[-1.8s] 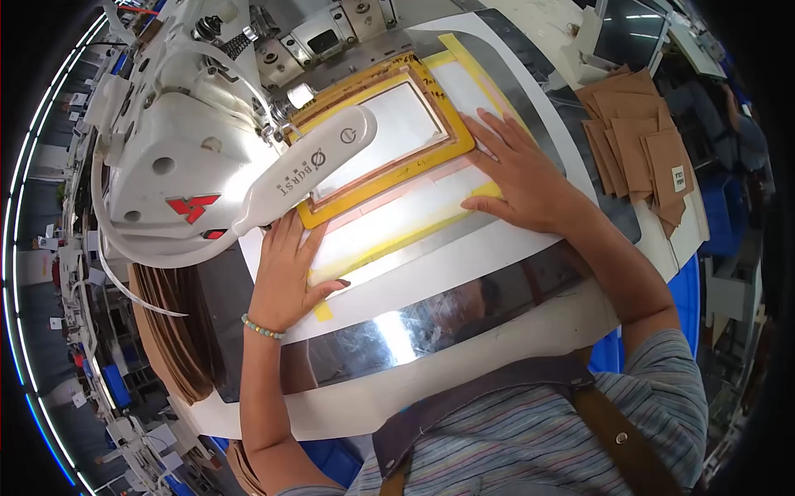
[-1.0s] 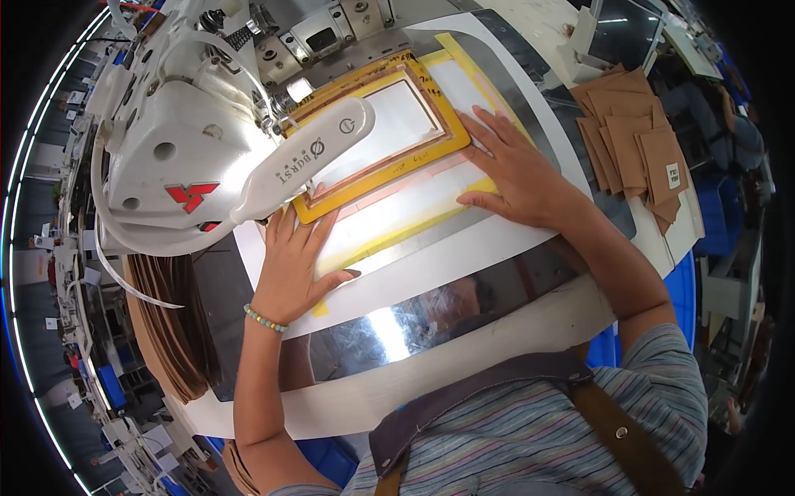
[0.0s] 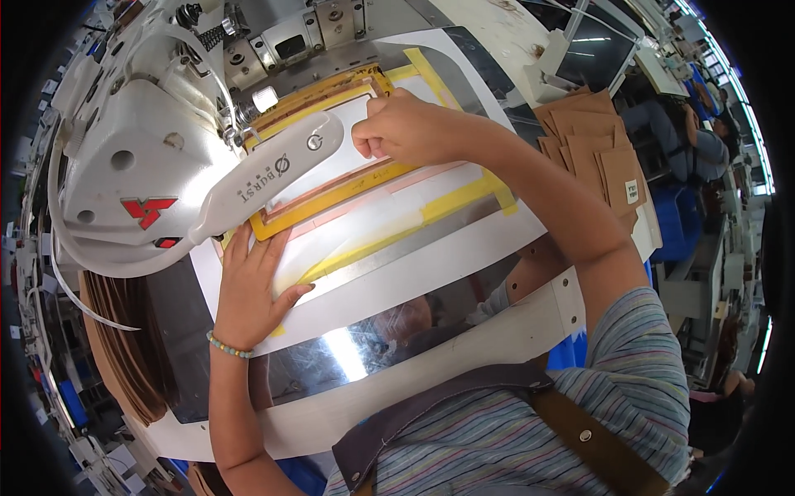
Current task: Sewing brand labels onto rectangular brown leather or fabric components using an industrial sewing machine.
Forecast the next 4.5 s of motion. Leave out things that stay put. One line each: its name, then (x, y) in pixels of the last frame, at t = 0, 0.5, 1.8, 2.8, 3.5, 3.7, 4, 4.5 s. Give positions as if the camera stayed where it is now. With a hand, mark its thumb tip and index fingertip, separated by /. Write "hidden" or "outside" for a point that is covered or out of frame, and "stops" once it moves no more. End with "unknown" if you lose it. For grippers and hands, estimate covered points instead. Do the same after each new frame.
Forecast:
large brown fabric panel: hidden hidden (63, 295) (189, 280) (181, 283) (189, 277) (191, 281) (249, 222)
left hand: (312, 285)/(283, 224) (275, 309)/(254, 252) (79, 321)/(77, 322) (180, 377)/(171, 364) (172, 364)/(161, 355) (168, 371)/(161, 365) (164, 373)/(162, 366) (173, 308)/(173, 293)
right hand: (381, 152)/(378, 160) (431, 106)/(414, 113) (458, 89)/(445, 88) (279, 270)/(268, 268) (262, 256)/(244, 254) (272, 262)/(257, 261) (281, 266)/(281, 266) (375, 210)/(381, 212)

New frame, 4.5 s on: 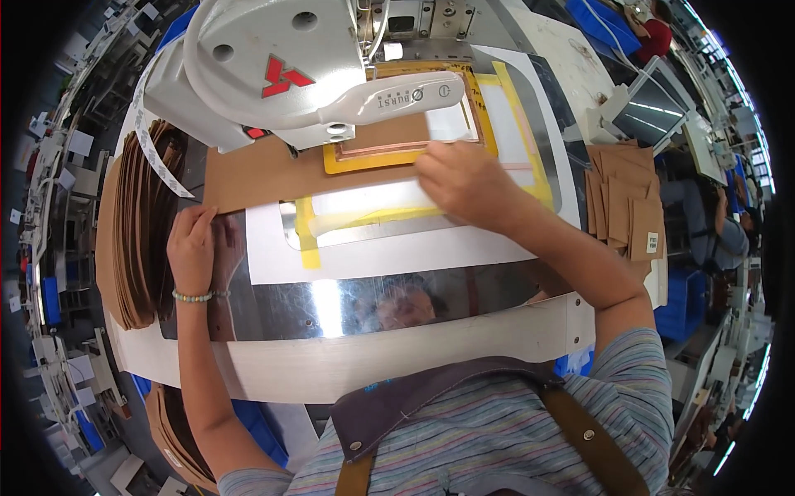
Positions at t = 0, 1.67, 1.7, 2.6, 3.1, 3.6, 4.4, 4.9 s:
large brown fabric panel: (311, 164) (438, 125) stops
small brown pocket piece with brand label: (646, 229) (646, 229) (646, 229) (637, 224) (615, 200) (612, 199) (373, 122) (373, 125)
left hand: (202, 223)/(208, 208) (291, 218)/(288, 180) (291, 218)/(288, 180) (282, 214)/(284, 178) (288, 214)/(287, 177) (276, 211)/(272, 182) (310, 151)/(313, 135) (327, 150)/(341, 127)
right hand: (435, 186)/(441, 189) (515, 194)/(519, 160) (516, 195)/(520, 161) (640, 246)/(641, 236) (605, 200)/(640, 200) (620, 218)/(627, 213) (407, 111)/(392, 103) (384, 125)/(366, 116)

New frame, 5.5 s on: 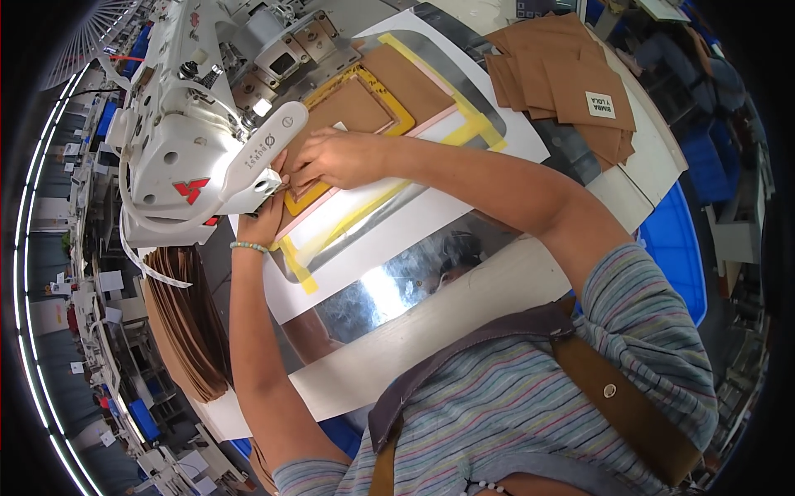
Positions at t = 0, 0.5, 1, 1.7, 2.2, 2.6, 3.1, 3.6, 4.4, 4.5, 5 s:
large brown fabric panel: (353, 124) (353, 124) (353, 124) (354, 160) (363, 174) (363, 176) (362, 173) (346, 186) (319, 210) (314, 212) (290, 232)
small brown pocket piece with brand label: (329, 136) (328, 133) (333, 123) (338, 159) (347, 180) (358, 182) (355, 181) (347, 189) (315, 212) (310, 214) (287, 234)
left hand: (288, 181)/(287, 156) (280, 180)/(279, 158) (272, 189)/(272, 162) (263, 203)/(255, 193) (278, 240)/(274, 217) (302, 246)/(301, 222) (334, 229)/(326, 196) (339, 226)/(327, 195) (341, 224)/(328, 196) (342, 224)/(329, 196) (329, 223)/(315, 196)
right hand: (319, 181)/(300, 193) (318, 180)/(302, 188) (315, 176)/(304, 183) (306, 172)/(295, 171) (322, 194)/(313, 189) (419, 143)/(406, 136) (415, 141)/(387, 127) (411, 139)/(385, 133) (372, 163)/(350, 162) (367, 166)/(346, 166) (341, 185)/(319, 185)

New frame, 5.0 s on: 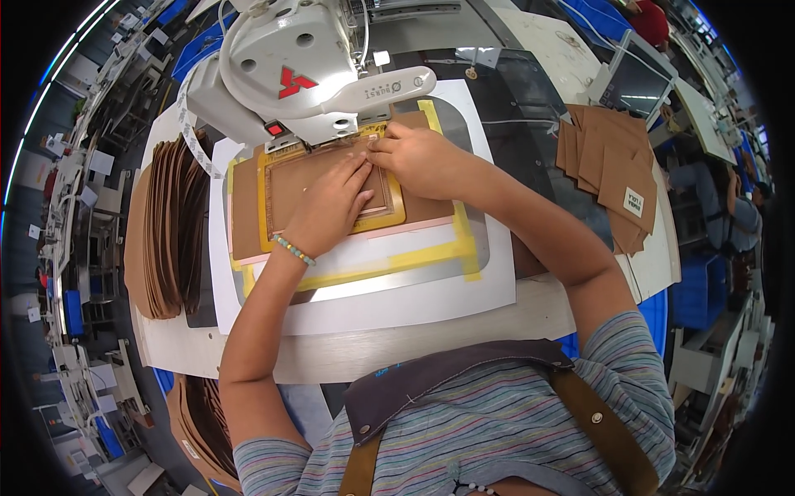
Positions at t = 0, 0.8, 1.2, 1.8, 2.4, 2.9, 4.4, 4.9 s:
large brown fabric panel: (335, 184) (317, 189) (316, 192) (312, 184) (311, 163) (310, 155) (407, 127) (227, 161)
small brown pocket piece with brand label: (328, 185) (309, 190) (307, 192) (304, 186) (302, 159) (302, 152) (402, 124) (241, 152)
left hand: (369, 194)/(367, 164) (307, 205)/(314, 180) (335, 234)/(348, 204) (338, 228)/(352, 195) (344, 182)/(353, 158) (321, 168)/(328, 153) (318, 148)/(306, 134) (173, 176)/(171, 172)
right hand: (395, 166)/(375, 157) (395, 194)/(372, 184) (392, 226)/(361, 216) (386, 230)/(363, 213) (625, 364)/(608, 335) unknown

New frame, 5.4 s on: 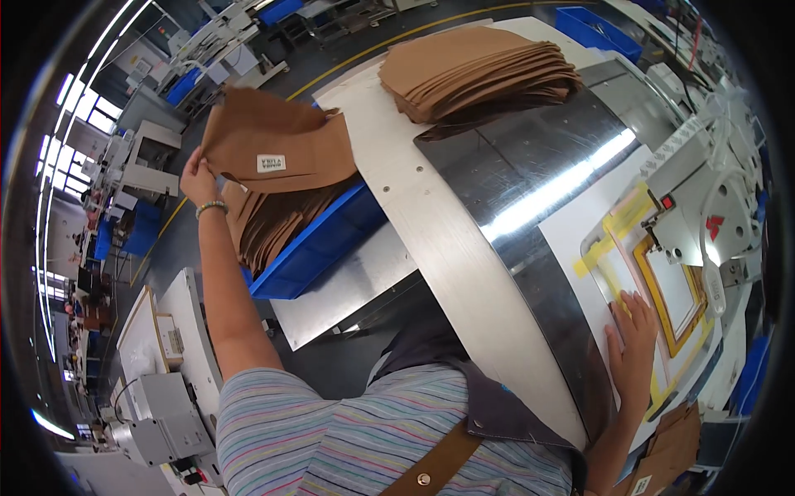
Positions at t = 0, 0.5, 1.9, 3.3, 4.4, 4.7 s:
large brown fabric panel: (276, 143) (270, 171) (260, 183) (261, 176) stops
small brown pocket piece with brand label: (273, 151) (255, 173) stops
left hand: (203, 158)/(199, 147) (268, 175)/(249, 163) (283, 166)/(261, 157) unknown
right hand: (614, 331)/(617, 308) (623, 323)/(626, 302) (620, 315)/(623, 297) (616, 322)/(625, 292) (623, 322)/(624, 302) (622, 320)/(623, 302)

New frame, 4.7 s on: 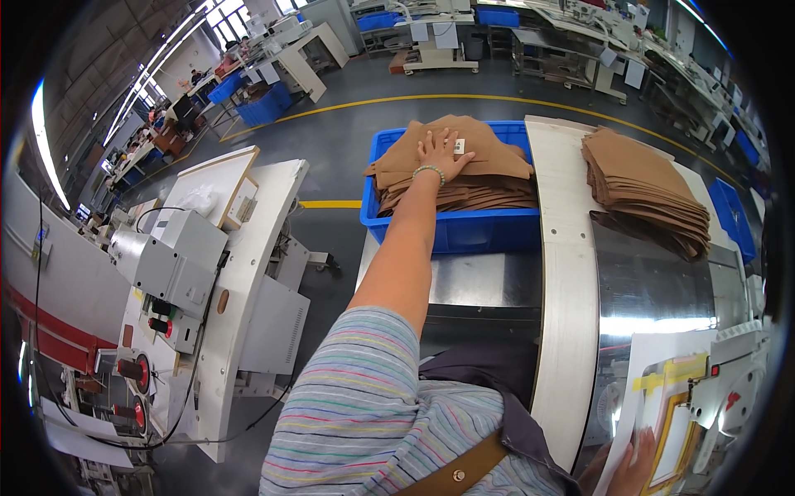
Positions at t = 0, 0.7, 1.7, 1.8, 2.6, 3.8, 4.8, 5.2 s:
white paper strip: hidden hidden (636, 420) (637, 416) (644, 434) (670, 426) (665, 438) (666, 437)
right hand: (631, 443)/(640, 430) (626, 444)/(640, 432) (644, 445)/(649, 440) (645, 445)/(650, 440) (644, 433)/(650, 427) (678, 444)/(680, 441) (647, 480)/(640, 485) (648, 480)/(644, 482)

